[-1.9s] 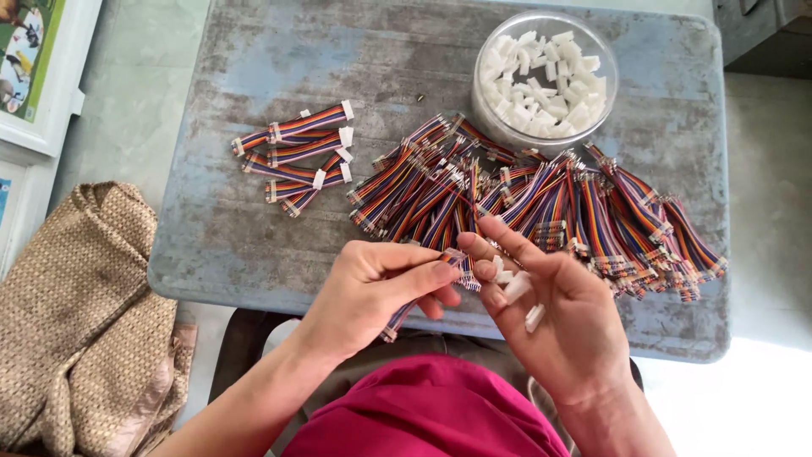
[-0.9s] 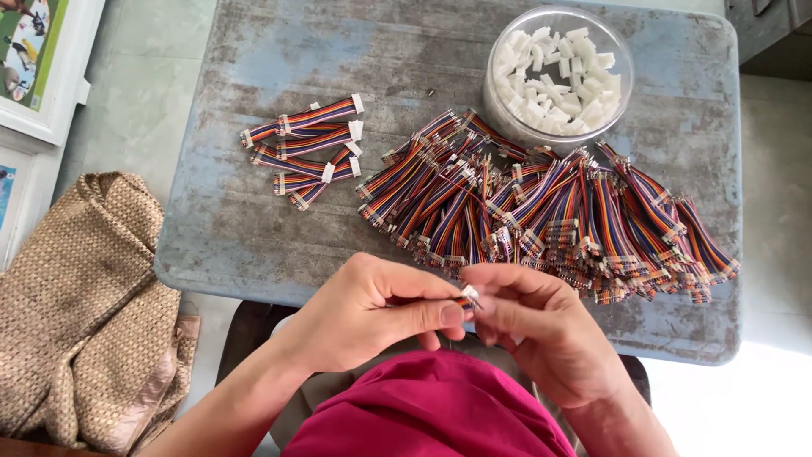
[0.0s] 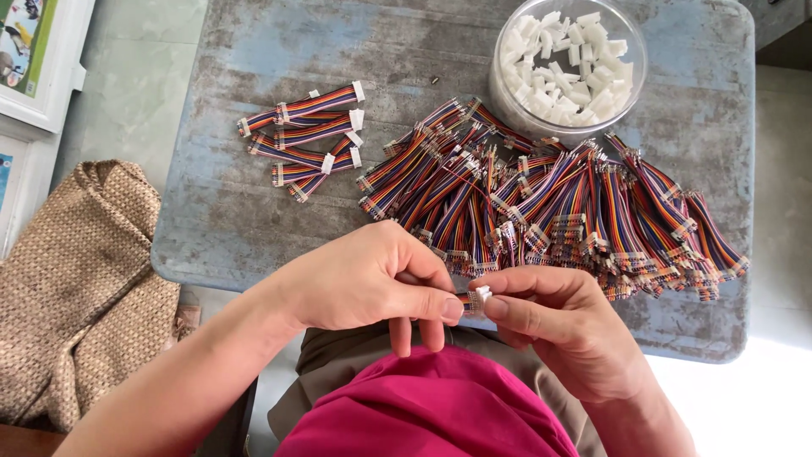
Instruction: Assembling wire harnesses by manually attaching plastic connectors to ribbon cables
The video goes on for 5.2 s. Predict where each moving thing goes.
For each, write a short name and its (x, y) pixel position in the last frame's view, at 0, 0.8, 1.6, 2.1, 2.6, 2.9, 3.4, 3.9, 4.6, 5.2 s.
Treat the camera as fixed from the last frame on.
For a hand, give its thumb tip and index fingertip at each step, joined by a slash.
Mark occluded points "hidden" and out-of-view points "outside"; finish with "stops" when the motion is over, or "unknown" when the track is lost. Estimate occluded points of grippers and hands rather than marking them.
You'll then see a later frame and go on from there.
rainbow ribbon cable: (457, 303) (457, 281) (438, 275) (428, 286) (442, 274) (312, 123) stops
rainbow ribbon cable: hidden hidden hidden hidden hidden hidden hidden (392, 166) (440, 228) (449, 310)
small white plastic connector: (482, 298) (478, 278) (464, 278) (460, 284) (461, 272) (423, 214) (357, 113) stops
left hand: (462, 315)/(449, 333) (469, 298)/(446, 324) (437, 281)/(413, 298) (434, 277)/(430, 291) (443, 265)/(429, 279) (335, 118)/(342, 122) (391, 216)/(354, 202) (375, 204)/(346, 224) (462, 253)/(480, 242) (484, 287)/(498, 299)
right hand: (491, 309)/(478, 289) (477, 291)/(474, 279) (466, 289)/(462, 275) (462, 296)/(456, 281) (461, 285)/(453, 273) (507, 242)/(485, 233) (466, 256)/(440, 250) (456, 261)/(433, 253) (452, 280)/(441, 288) (489, 252)/(462, 258)

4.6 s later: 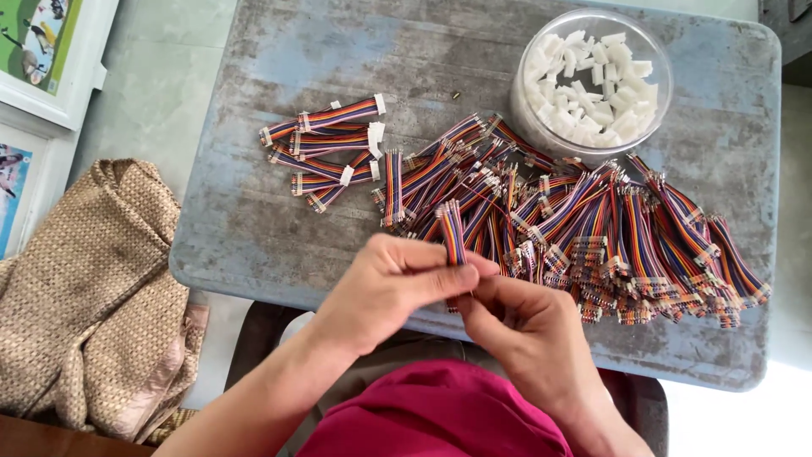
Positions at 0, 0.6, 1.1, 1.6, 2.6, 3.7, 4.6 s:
rainbow ribbon cable: (453, 251) (461, 336) (438, 272) (438, 308) (460, 309) (456, 299) (456, 278)
small white plastic connector: hidden hidden (509, 266) (471, 288) (487, 306) (477, 300) (483, 280)
left hand: (475, 279)/(493, 268) (497, 316)/(511, 327) (460, 280)/(471, 291) (466, 328)/(458, 345) (461, 324)/(450, 343) (455, 314)/(440, 328) (468, 298)/(458, 325)
right hand: (463, 303)/(451, 310) (503, 279)/(475, 283) (521, 280)/(503, 236) (481, 309)/(466, 286) (495, 319)/(481, 302) (486, 313)/(479, 292) (487, 291)/(480, 278)

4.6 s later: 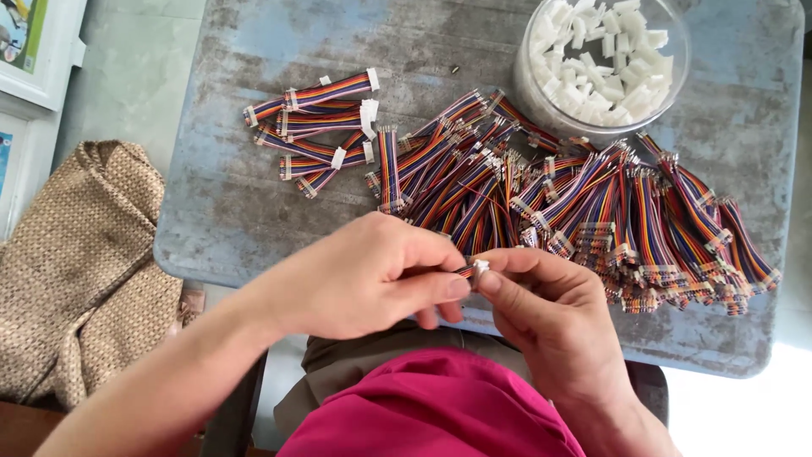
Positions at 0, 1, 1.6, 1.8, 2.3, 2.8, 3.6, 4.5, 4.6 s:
rainbow ribbon cable: (450, 273) (456, 265) (459, 251) (464, 250) (463, 245) (454, 240) (343, 124) stops
rainbow ribbon cable: hidden hidden hidden hidden hidden hidden (580, 168) (498, 226) (489, 229)
small white plastic connector: (481, 269) (471, 265) (482, 255) (485, 251) (479, 248) (468, 244) (388, 121) stops
left hand: (465, 289)/(454, 317) (452, 269)/(422, 290) (451, 251)/(435, 257) (456, 264)/(448, 267) (450, 256)/(447, 257) (440, 253)/(433, 256) (544, 192)/(522, 195) (514, 244)/(531, 235) (510, 242)/(528, 234)
right hand: (485, 279)/(478, 265) (468, 274)/(460, 263) (487, 265)/(483, 248) (490, 260)/(482, 245) (484, 259)/(475, 246) (473, 259)/(465, 246) (565, 260)/(537, 258) (487, 280)/(492, 303) (485, 284)/(496, 307)

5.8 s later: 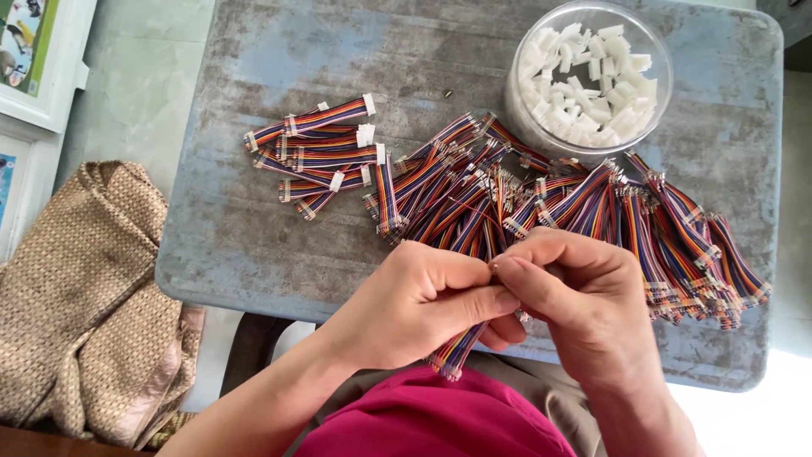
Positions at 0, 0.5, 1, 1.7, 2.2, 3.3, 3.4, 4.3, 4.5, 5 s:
rainbow ribbon cable: (469, 330) (451, 332) (455, 269) (453, 301) (470, 304) (468, 299) (467, 300) (464, 281) (459, 287) (458, 279)
small white plastic connector: hidden hidden (523, 258) (487, 289) (503, 299) (497, 301) (495, 301) (490, 280) (483, 286) (476, 279)
small white plastic connector: hidden hidden (540, 298) (502, 313) (477, 323) stops
left hand: (514, 300)/(514, 330) (505, 298)/(512, 313) (475, 277)/(478, 300) (478, 318)/(495, 319) (482, 318)/(483, 335) (473, 308)/(455, 329) (473, 308)/(450, 327) (480, 299)/(444, 324) (460, 303)/(443, 327) (457, 284)/(420, 306)
right hand: (505, 266)/(504, 278) (501, 273)/(481, 268) (536, 259)/(525, 211) (498, 306)/(475, 290) (514, 309)/(493, 289) (508, 313)/(498, 287) (506, 312)/(498, 290) (492, 291)/(488, 274) (486, 298)/(482, 281) (474, 292)/(472, 273)

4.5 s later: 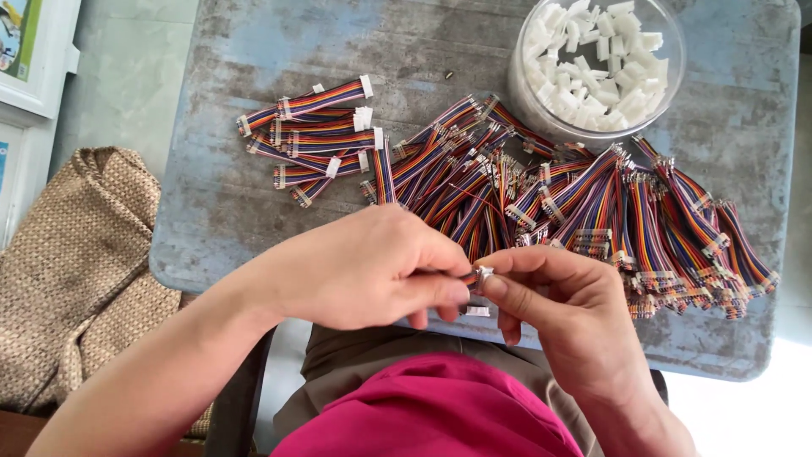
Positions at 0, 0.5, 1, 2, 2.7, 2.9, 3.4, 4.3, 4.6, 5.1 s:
rainbow ribbon cable: (459, 277) (458, 268) (422, 189) (326, 131) stops
rainbow ribbon cable: hidden hidden hidden (562, 276) (495, 249) (498, 257) (481, 330) (485, 254) (478, 290) (486, 300)
small white plastic connector: (485, 275) (478, 268) (448, 197) (366, 115) stops
small white plastic connector: hidden hidden hidden hidden hidden hidden hidden (540, 269) (524, 274) (499, 282)
left hand: (460, 293)/(442, 317) (457, 273)/(420, 295) (419, 205)/(449, 212) (527, 297)/(545, 283) (523, 252)/(537, 244) (512, 230)/(535, 223) (535, 300)/(512, 325) (488, 262)/(471, 279) (500, 305)/(500, 313) (496, 312)/(493, 326)
right hand: (487, 288)/(483, 269) (475, 281)/(473, 261) (523, 248)/(512, 225) (564, 324)/(563, 347) (498, 313)/(492, 328) (507, 317)/(482, 304) (523, 253)/(510, 268) (527, 274)/(536, 198) (527, 263)/(509, 251) (513, 290)/(494, 269)

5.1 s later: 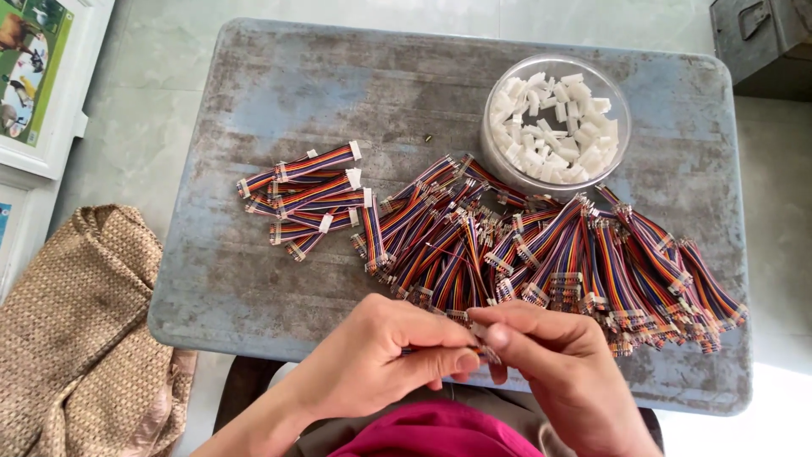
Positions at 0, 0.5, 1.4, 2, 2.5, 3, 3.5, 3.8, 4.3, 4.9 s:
rainbow ribbon cable: (463, 349) (467, 340) (470, 345) (465, 343) (464, 341) (466, 342) (468, 342) (467, 349) (467, 347) (467, 324)
small white plastic connector: (480, 330) (489, 338) (488, 338) (484, 343) (487, 341) (488, 340) (490, 343) (489, 351) (487, 342) (495, 339)
left hand: (471, 361)/(472, 374) (468, 356)/(463, 375) (469, 356)/(452, 378) (466, 355)/(445, 378) (469, 355)/(455, 370) (467, 352)/(451, 369) (469, 352)/(460, 367) (467, 360)/(454, 375) (465, 356)/(455, 371) (482, 335)/(484, 360)
right hand: (493, 337)/(475, 317) (499, 351)/(480, 322) (499, 352)/(484, 323) (499, 356)/(478, 323) (500, 349)/(477, 322) (500, 356)/(482, 327) (501, 354)/(482, 328) (501, 360)/(482, 331) (496, 357)/(480, 331) (501, 323)/(482, 337)

